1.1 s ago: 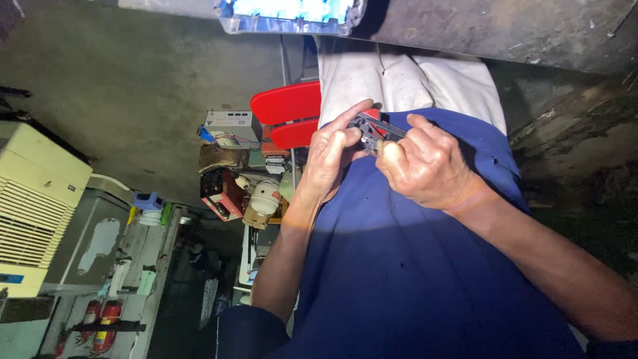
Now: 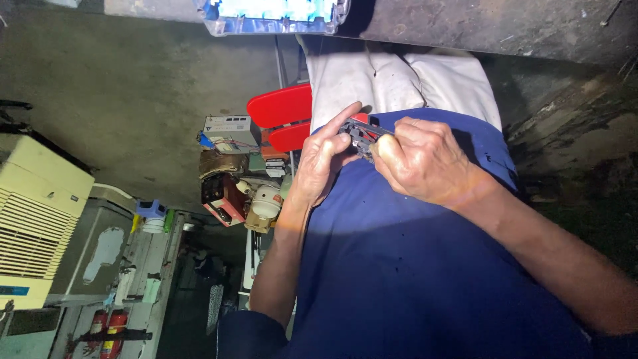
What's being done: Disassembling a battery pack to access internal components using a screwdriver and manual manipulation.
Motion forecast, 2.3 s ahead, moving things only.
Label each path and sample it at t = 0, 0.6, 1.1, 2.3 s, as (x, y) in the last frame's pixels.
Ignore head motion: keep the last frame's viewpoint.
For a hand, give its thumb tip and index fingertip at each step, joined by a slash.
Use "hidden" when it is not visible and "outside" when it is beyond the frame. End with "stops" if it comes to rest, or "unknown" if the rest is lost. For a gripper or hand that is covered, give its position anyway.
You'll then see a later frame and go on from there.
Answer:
black plastic battery cover with red latch: (363, 138) (383, 144) (393, 144) (450, 181)
left hand: (351, 136)/(361, 100) (350, 138)/(357, 105) (364, 139)/(368, 102) (426, 182)/(425, 134)
right hand: (379, 142)/(396, 156) outside outside outside

